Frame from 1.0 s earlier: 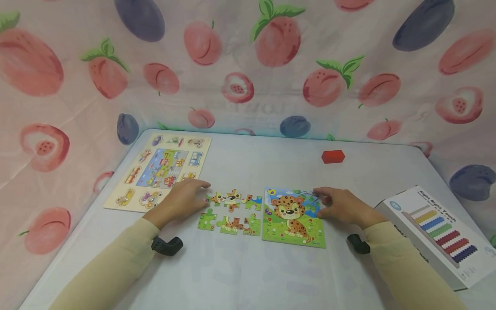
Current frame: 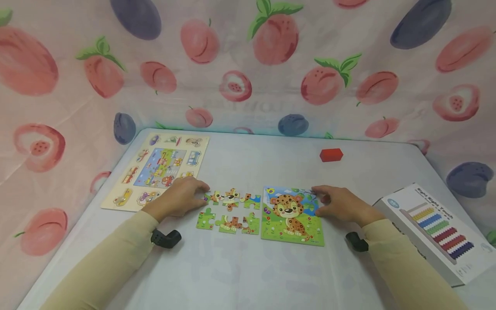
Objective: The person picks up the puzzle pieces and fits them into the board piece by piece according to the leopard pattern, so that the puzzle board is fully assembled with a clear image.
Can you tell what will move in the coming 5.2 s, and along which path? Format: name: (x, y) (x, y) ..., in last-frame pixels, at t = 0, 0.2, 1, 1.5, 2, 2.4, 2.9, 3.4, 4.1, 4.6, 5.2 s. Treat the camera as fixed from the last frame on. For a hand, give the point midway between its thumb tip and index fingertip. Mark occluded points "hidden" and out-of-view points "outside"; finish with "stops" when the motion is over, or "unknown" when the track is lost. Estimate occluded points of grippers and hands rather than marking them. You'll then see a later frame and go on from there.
green butterfly jigsaw piece: (214, 198) (214, 198) (221, 193) (241, 198) (256, 204) (262, 209) (267, 209) (271, 209) stops
left hand: (210, 197) (210, 196) (221, 192) (238, 197) (252, 202) (258, 207) (264, 209) (269, 210) (273, 209) stops

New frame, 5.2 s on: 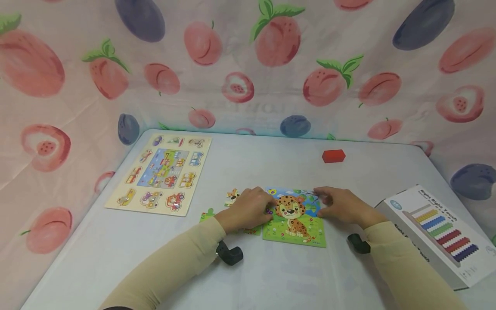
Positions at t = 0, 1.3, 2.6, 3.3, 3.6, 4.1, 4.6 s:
left hand: (276, 210) (259, 192) (234, 198) stops

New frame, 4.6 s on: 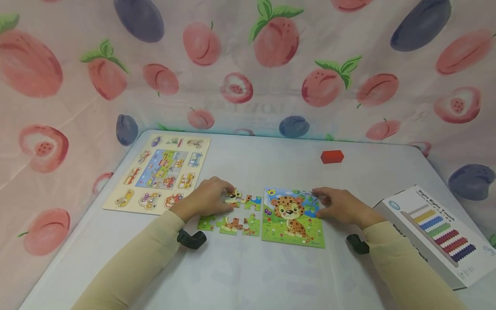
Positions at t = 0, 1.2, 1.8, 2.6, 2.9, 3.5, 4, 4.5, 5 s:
leopard face jigsaw piece: (234, 197) (259, 206) (274, 210) (287, 210) (289, 210) stops
left hand: (236, 200) (264, 207) (277, 213) (289, 215) (291, 217) (294, 218) stops

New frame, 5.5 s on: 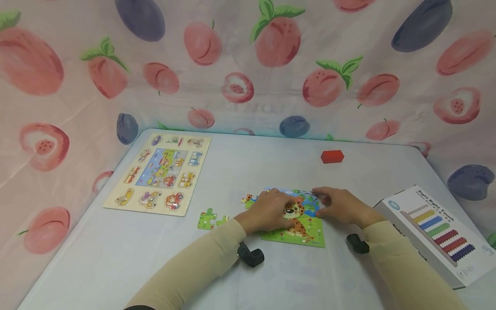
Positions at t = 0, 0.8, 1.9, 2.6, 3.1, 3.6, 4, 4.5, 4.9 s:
blue and green jigsaw piece: hidden hidden (254, 202) (254, 202) (254, 201) (255, 202) (254, 200) (260, 197) (273, 198)
left hand: (296, 216) (285, 206) (258, 199) (253, 200) (254, 201) (254, 201) (252, 199) (258, 198) (271, 203)

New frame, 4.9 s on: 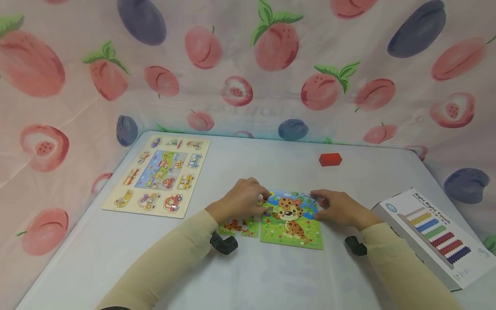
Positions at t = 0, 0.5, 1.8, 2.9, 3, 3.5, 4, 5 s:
blue and green jigsaw piece: (272, 201) (282, 204) (305, 209) (309, 212) stops
left hand: (269, 205) (278, 208) (299, 213) (305, 217) (305, 218) (306, 219) (303, 216) (294, 217)

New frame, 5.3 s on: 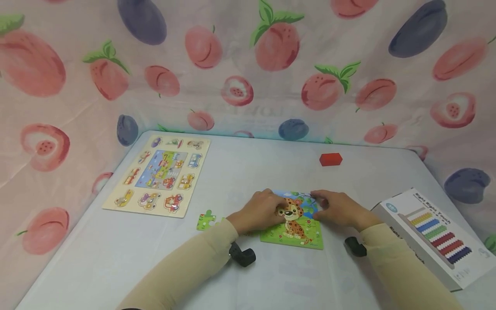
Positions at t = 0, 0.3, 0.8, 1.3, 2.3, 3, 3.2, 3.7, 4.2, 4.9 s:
green leopard tail corner jigsaw piece: hidden hidden (251, 231) (251, 231) (251, 227) (251, 227) (251, 226) (260, 224) (277, 226) (290, 228)
left hand: (288, 213) (283, 213) (274, 212) (259, 213) (255, 225) (254, 225) (254, 224) (260, 222) (277, 225) (293, 227)

